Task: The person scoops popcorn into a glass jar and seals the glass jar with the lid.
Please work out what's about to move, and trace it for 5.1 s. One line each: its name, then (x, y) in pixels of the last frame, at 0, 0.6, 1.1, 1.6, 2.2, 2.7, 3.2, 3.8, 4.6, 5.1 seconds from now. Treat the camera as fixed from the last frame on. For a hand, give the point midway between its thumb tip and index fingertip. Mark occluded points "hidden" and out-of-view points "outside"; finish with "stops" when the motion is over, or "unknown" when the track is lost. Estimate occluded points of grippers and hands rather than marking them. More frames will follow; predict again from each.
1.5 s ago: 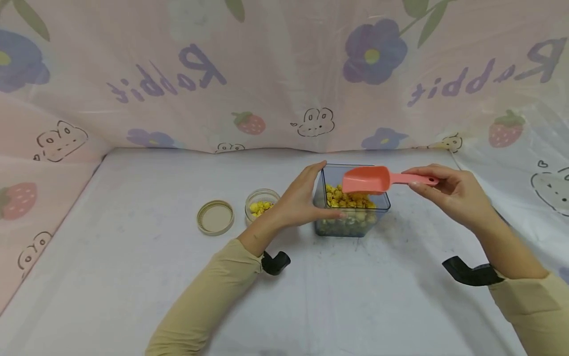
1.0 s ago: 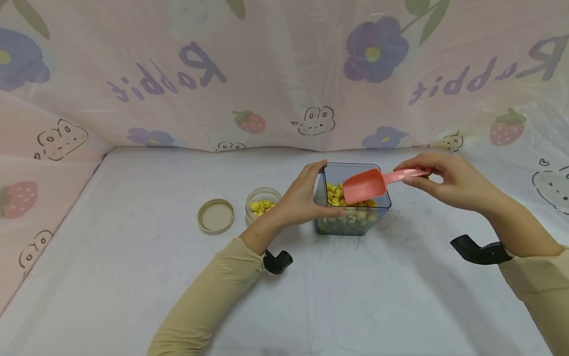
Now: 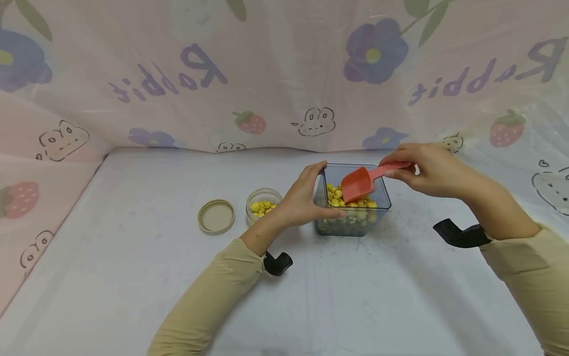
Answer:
pink plastic scoop: (366, 180) (356, 183) (356, 186) (351, 189) (355, 190) (359, 185) (362, 182) (370, 180) (367, 174) (350, 170)
right hand: (389, 174) (378, 177) (380, 183) (374, 185) (380, 188) (384, 184) (389, 183) (397, 184) (395, 179) (379, 174)

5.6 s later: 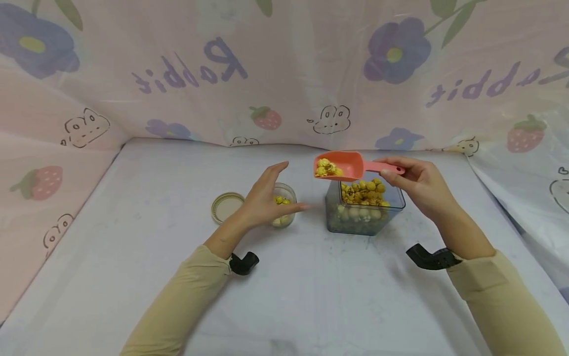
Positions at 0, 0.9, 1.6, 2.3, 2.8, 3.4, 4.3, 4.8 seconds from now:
pink plastic scoop: (354, 166) (330, 167) (317, 174) (312, 180) (310, 182) (309, 184) (340, 170) (365, 164)
left hand: (300, 184) (287, 195) (284, 199) (284, 200) (284, 200) (284, 200) (295, 190) (319, 182)
right hand: (382, 169) (358, 168) (344, 171) (338, 178) (333, 180) (333, 181) (370, 170) (395, 168)

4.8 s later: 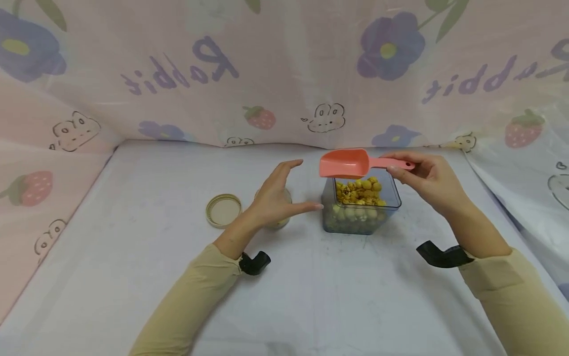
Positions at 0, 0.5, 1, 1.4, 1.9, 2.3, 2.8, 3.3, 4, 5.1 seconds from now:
pink plastic scoop: (359, 163) (371, 164) (380, 171) (383, 172) (380, 173) (384, 172) (393, 172) (376, 184) (367, 189) (366, 187)
left hand: (313, 183) (326, 184) (341, 184) stops
right hand: (390, 167) (403, 167) (413, 173) (413, 171) (406, 171) (406, 170) (418, 164) (400, 177) (391, 186) (391, 184)

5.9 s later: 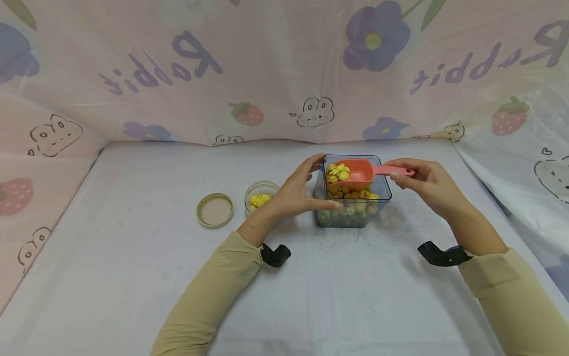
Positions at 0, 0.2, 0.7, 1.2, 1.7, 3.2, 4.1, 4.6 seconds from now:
pink plastic scoop: (364, 173) (366, 172) (369, 168) (363, 165) (351, 162) (318, 160) (303, 167) (298, 170)
left hand: (335, 178) (335, 178) (335, 178) (321, 183) (287, 186) (265, 199) (265, 200) unknown
right hand: (390, 172) (392, 173) (397, 170) (392, 168) (381, 163) (348, 159) (330, 164) (324, 166)

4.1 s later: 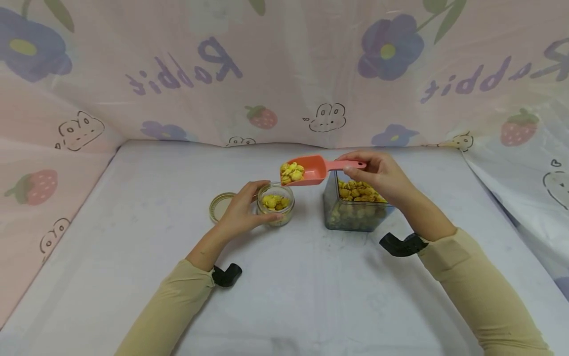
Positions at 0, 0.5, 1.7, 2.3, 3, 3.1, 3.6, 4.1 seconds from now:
pink plastic scoop: (317, 169) (311, 172) (307, 183) (310, 181) (329, 169) (333, 168) (349, 164) (370, 161)
right hand: (343, 166) (336, 169) (328, 179) (333, 177) (357, 168) (361, 167) (379, 165) (400, 164)

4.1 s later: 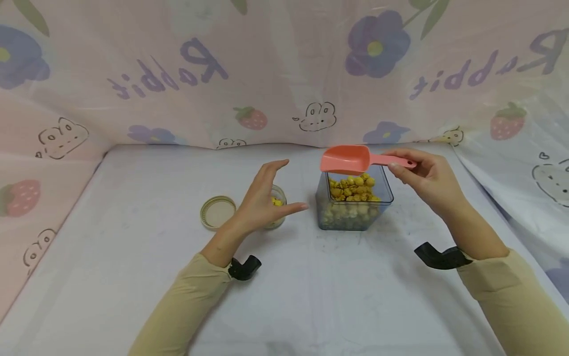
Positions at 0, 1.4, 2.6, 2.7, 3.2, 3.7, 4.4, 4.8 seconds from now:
pink plastic scoop: (360, 160) (375, 170) (382, 166) (384, 166) (377, 174) (371, 178) (367, 182) (360, 184)
left hand: (299, 182) (338, 180) unknown
right hand: (390, 163) (403, 170) (399, 164) (400, 164) (390, 170) (389, 172) (389, 178) (380, 181)

